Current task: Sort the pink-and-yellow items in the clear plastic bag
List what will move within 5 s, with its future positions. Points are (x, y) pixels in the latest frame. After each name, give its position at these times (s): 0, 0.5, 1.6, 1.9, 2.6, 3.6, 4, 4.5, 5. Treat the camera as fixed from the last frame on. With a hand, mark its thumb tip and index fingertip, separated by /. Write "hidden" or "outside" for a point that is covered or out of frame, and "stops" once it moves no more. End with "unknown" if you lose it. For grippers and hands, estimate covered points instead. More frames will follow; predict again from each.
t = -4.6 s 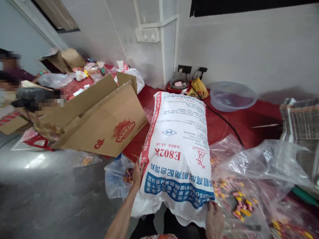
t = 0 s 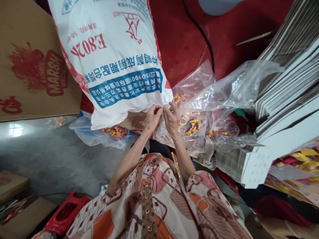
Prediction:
white woven sack with red and blue print: (105, 30) (108, 37) (111, 50) (112, 51) (112, 53) (113, 54) (113, 55) (114, 56) (113, 58)
right hand: (165, 110)/(161, 106) (165, 108)/(163, 109) (165, 108)/(164, 111) (165, 108)/(164, 111) (167, 109)/(166, 111) (170, 109)/(168, 107) (167, 110)/(164, 110) stops

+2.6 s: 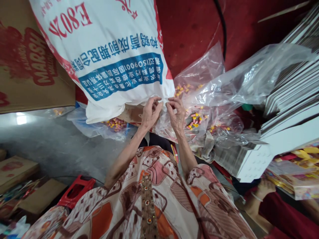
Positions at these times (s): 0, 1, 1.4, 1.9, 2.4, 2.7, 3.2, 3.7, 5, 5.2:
white woven sack with red and blue print: (102, 32) (104, 35) (105, 36) (105, 37) (105, 39) (106, 40) (107, 42) (108, 42) (110, 45) (112, 45)
left hand: (161, 102)/(160, 100) (161, 101)/(160, 104) (160, 103)/(161, 105) (160, 99)/(158, 105) (160, 98)/(158, 103) (156, 97)/(155, 100) (164, 101)/(163, 104) (164, 103)/(163, 105) (170, 103)/(167, 106) (169, 104)/(167, 107)
right hand: (167, 103)/(165, 105) (170, 103)/(168, 100) (166, 104)/(163, 104) (166, 105)/(165, 104) (166, 105)/(164, 105) (167, 104)/(165, 104) (167, 104)/(164, 104) (167, 104)/(165, 103) (172, 105)/(170, 106) (174, 105)/(171, 106)

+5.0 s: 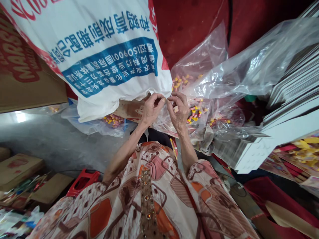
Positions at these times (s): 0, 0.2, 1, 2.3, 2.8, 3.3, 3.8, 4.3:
white woven sack with red and blue print: (91, 29) (92, 30) (94, 29) (94, 31) (94, 31) (94, 32) (96, 34) (99, 34)
left hand: (166, 97)/(163, 101) (165, 99)/(164, 102) (166, 99)/(165, 101) (166, 99)/(165, 101) (165, 99)/(164, 102) (165, 99)/(163, 102) (166, 99)/(163, 104) (169, 112)/(167, 113)
right hand: (168, 100)/(167, 100) (170, 99)/(168, 101) (172, 100)/(170, 100) (179, 99)/(174, 96) (173, 98)/(171, 101) (177, 102)/(174, 105) (175, 109)/(172, 112) (171, 117)/(169, 120)

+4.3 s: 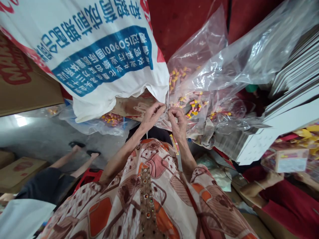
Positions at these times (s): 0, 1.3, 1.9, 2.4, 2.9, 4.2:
white woven sack with red and blue print: (85, 25) (87, 23) (89, 25) (91, 26) (94, 25) (95, 27)
left hand: (167, 107)/(166, 109) (151, 86)/(150, 94) (164, 89)/(162, 92) (167, 89)/(163, 94) (166, 88)/(164, 93) (168, 90)/(165, 95)
right hand: (169, 112)/(168, 116) (165, 94)/(162, 94) (165, 93)/(159, 91) (165, 93)/(159, 91) (171, 91)/(164, 86) (169, 91)/(165, 92)

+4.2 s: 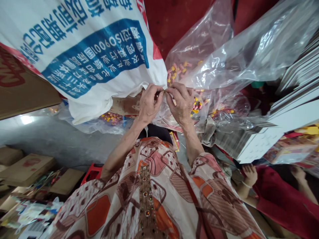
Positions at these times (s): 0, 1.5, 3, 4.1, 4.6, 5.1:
white woven sack with red and blue print: (80, 23) (81, 26) (83, 28) (85, 29) stops
right hand: (166, 91)/(163, 91) (170, 92)/(167, 95) (168, 92)/(167, 95) (170, 94)/(166, 94) (177, 92)/(176, 90) (169, 91)/(170, 96)

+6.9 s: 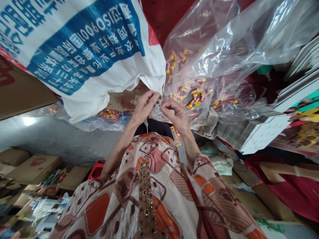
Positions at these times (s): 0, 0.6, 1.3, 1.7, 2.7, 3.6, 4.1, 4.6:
white woven sack with red and blue print: (74, 20) (65, 18) outside outside outside (4, 66) (5, 67) (4, 63)
left hand: (161, 92)/(159, 99) (164, 97)/(161, 101) (95, 112)/(87, 111) (84, 118)/(78, 119) (76, 124)/(83, 119) (76, 116)/(82, 117) (68, 120)/(80, 117) (67, 120)/(79, 115)
right hand: (160, 107)/(162, 111) (166, 101)/(164, 105) (170, 97)/(172, 101) (180, 97)/(183, 102) (84, 116)/(88, 111) (75, 119)/(77, 115) (78, 114)/(84, 113) (78, 114)/(84, 114)

